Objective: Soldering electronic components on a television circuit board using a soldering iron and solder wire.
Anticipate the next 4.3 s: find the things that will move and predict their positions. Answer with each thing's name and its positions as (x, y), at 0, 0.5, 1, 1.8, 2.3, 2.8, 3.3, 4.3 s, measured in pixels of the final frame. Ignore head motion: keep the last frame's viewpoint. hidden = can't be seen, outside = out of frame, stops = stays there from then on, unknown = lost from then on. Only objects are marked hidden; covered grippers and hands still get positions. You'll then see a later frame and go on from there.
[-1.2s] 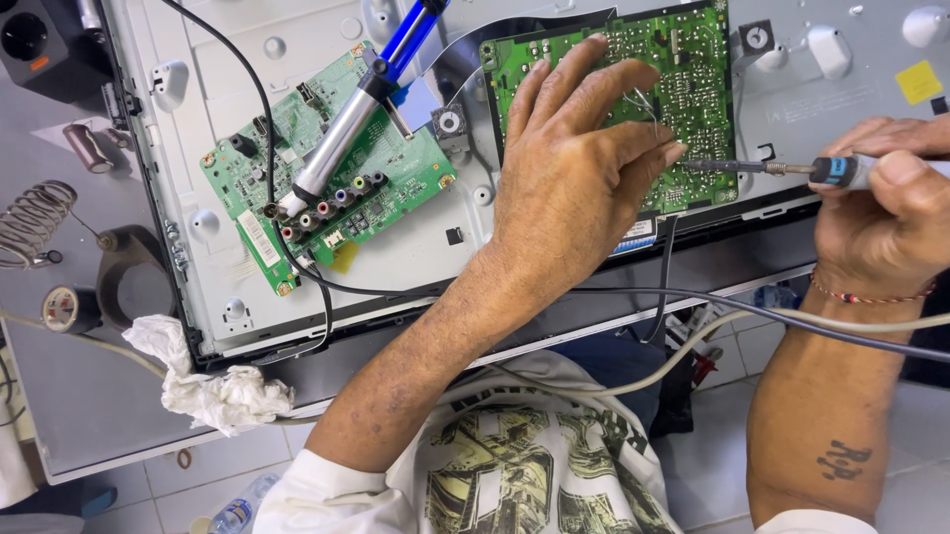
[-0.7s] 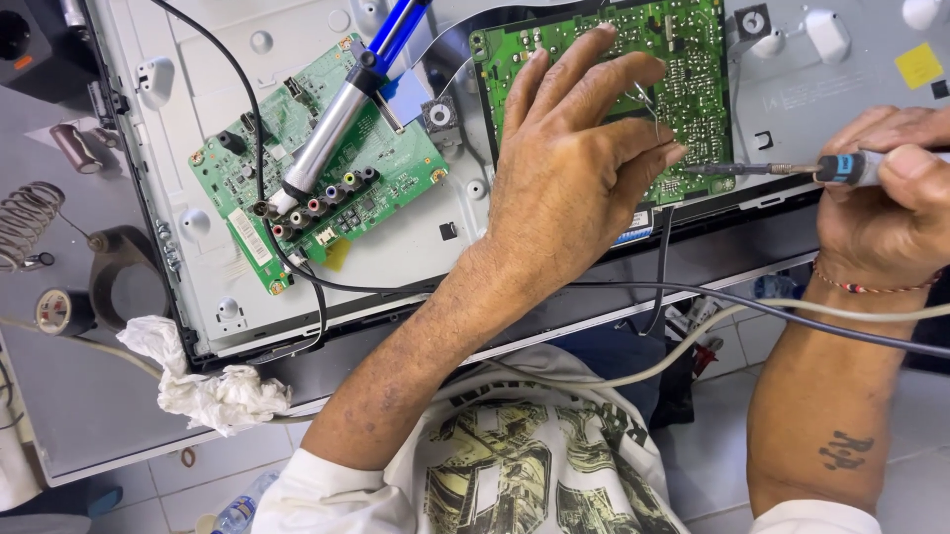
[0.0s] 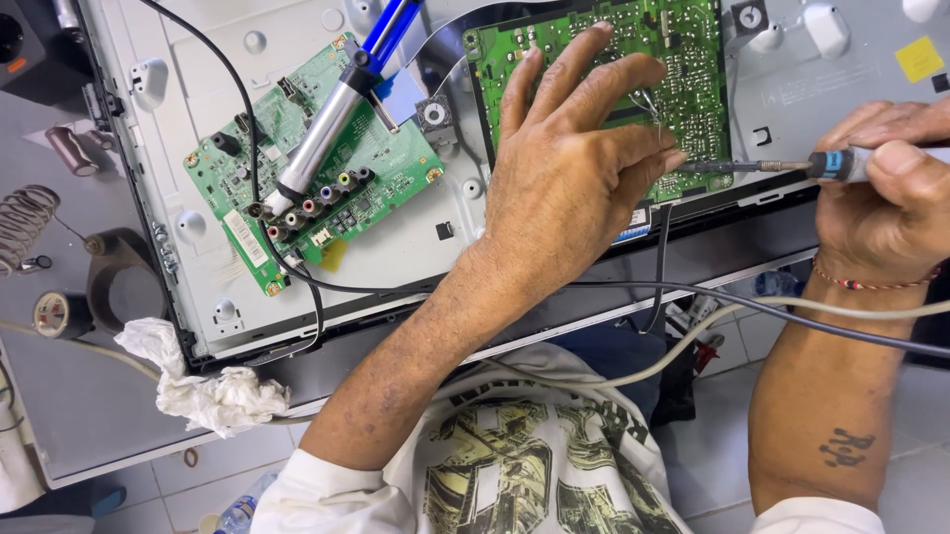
solder wire: (653, 110) (657, 110) (651, 103) (634, 104) (636, 106) (654, 119) stops

